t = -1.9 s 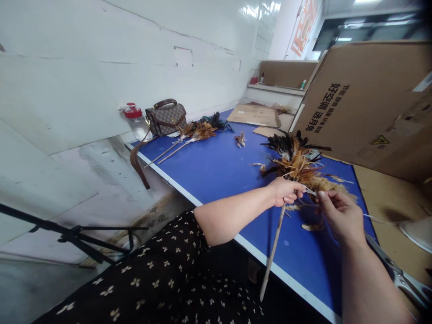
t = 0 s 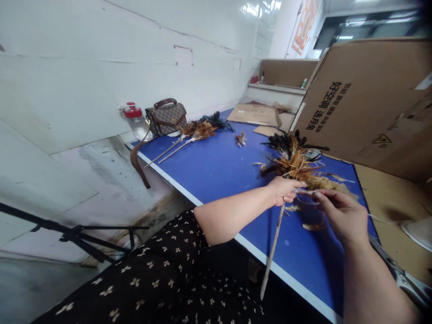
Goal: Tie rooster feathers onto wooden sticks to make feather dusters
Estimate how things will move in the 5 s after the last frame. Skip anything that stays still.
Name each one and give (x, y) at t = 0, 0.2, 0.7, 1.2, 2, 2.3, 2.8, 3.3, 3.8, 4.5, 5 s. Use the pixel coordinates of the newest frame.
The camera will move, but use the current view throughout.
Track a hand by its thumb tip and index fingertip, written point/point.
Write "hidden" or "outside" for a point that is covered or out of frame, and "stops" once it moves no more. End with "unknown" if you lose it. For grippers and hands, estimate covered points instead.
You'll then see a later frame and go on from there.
white binding string: (307, 193) (307, 191) (311, 193) (313, 190) stops
left hand: (308, 185)/(306, 188) (310, 184)/(303, 186) (324, 196)/(306, 195) (311, 189)/(307, 191) (316, 191)/(311, 194) (312, 187)/(311, 193) (311, 190)/(309, 192) (310, 189)/(309, 191) (311, 191)/(307, 192) stops
right hand: (315, 192)/(316, 192) (317, 194)/(315, 195) (312, 194)/(310, 194) (312, 196)/(317, 186) (317, 191)/(318, 192) (319, 190)/(318, 192) (322, 189)/(322, 191) (328, 187)/(329, 191) (327, 193)/(326, 186) (317, 193)/(318, 193) (313, 201)/(315, 186)

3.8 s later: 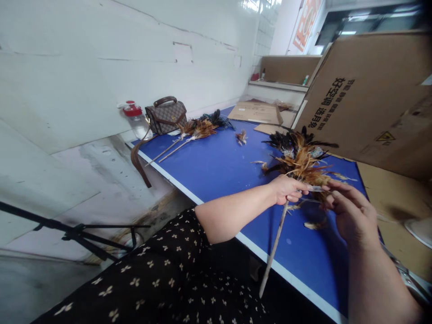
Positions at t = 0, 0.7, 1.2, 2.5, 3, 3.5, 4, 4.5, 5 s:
white binding string: (317, 189) (316, 191) (317, 189) (317, 194) (322, 191) (321, 188) (311, 192) (307, 194) (307, 196)
left hand: (313, 190)/(309, 190) (317, 193)/(309, 192) (315, 191)/(313, 191) (323, 195)/(313, 196) (312, 186)/(313, 193) (311, 181)/(310, 185) (315, 190)/(303, 190) (309, 191)/(306, 192) (310, 193)/(306, 193)
right hand: (329, 192)/(329, 184) (320, 192)/(320, 191) (315, 200)/(317, 184) (317, 192)/(318, 191) (335, 189)/(336, 191) (326, 193)/(326, 193) (312, 194)/(310, 196) (306, 192)/(305, 194) (309, 192)/(309, 196)

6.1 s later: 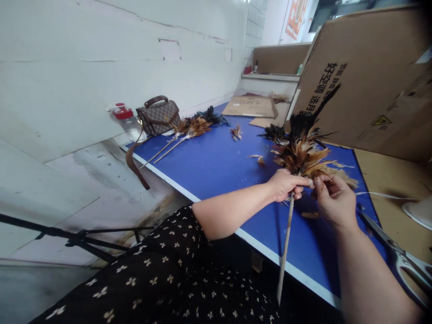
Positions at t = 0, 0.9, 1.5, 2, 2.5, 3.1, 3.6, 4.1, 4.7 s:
white binding string: (314, 184) (310, 182) (308, 181) (356, 191) (360, 194) (358, 195) (358, 194) (358, 195) (308, 182)
left hand: (325, 184)/(311, 183) (310, 188)/(303, 185) (312, 185)/(303, 180) (306, 189)/(297, 179) (305, 187)/(299, 179) (305, 191)/(293, 180) (309, 189)/(301, 185) (309, 186)/(297, 184) (309, 183)/(298, 183)

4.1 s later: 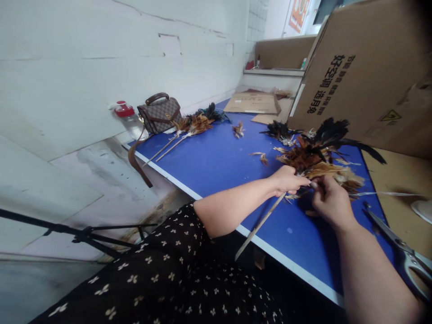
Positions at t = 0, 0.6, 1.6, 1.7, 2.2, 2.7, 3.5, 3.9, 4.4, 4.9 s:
feather duster with wooden stick: (300, 173) (299, 170) (302, 174) (300, 173) (297, 168) (295, 167) (284, 157) (279, 151) (284, 157) (305, 173)
white binding string: (365, 193) (313, 180) (369, 194) (369, 193) (315, 180) (318, 179) (323, 174) (327, 173) (324, 178) (311, 180)
right hand: (310, 186)/(313, 185) (315, 180)/(312, 176) (318, 184)/(311, 181) (319, 184)/(312, 180) (318, 182)/(318, 181) (322, 181)/(325, 181) (348, 181)/(351, 179) (364, 183)/(369, 182) (356, 177)/(357, 177) (316, 179)/(315, 180)

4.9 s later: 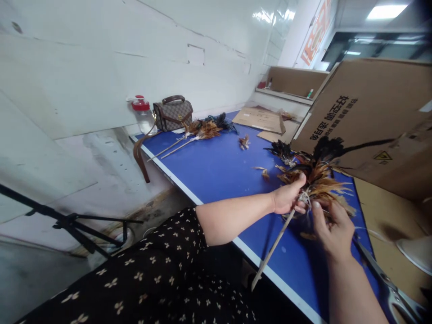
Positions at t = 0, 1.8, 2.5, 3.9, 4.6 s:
left hand: (309, 169)/(311, 198) (318, 200)/(305, 207) (311, 201)/(306, 204) (307, 199)/(305, 200) (310, 182)/(301, 189)

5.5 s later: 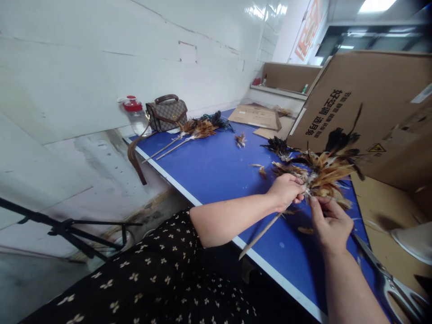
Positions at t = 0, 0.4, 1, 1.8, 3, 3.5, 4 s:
feather duster with wooden stick: (305, 189) (305, 185) (311, 192) (288, 171) (239, 141) (246, 157) (237, 176)
white binding string: (309, 194) (307, 195) (313, 196) (294, 193) hidden hidden (281, 200)
left hand: (307, 189)/(301, 183) (308, 193)/(302, 185) (309, 201)/(310, 197) (299, 169)/(298, 175) (240, 133)/(248, 135) (253, 152)/(255, 154) (240, 168)/(245, 169)
right hand: (311, 198)/(310, 200) (310, 199)/(310, 201) (314, 198)/(313, 200) (297, 202)/(295, 201) unknown

